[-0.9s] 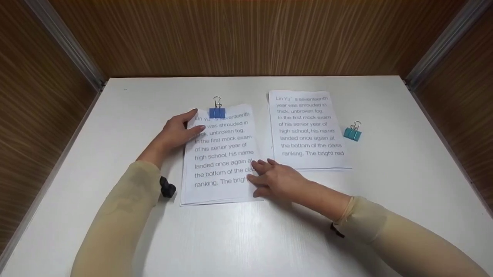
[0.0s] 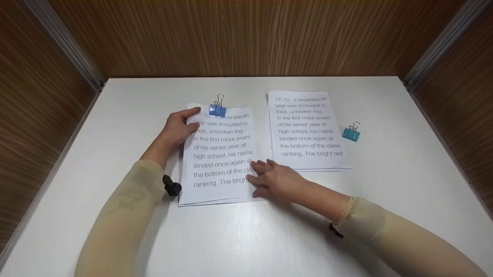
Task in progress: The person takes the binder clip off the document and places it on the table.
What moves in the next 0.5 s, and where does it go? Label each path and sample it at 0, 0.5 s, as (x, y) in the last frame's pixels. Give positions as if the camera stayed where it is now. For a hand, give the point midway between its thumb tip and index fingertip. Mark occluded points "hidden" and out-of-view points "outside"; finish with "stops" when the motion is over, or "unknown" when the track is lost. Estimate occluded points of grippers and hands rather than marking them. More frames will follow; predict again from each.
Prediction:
blue binder clip: (218, 110) (224, 101)

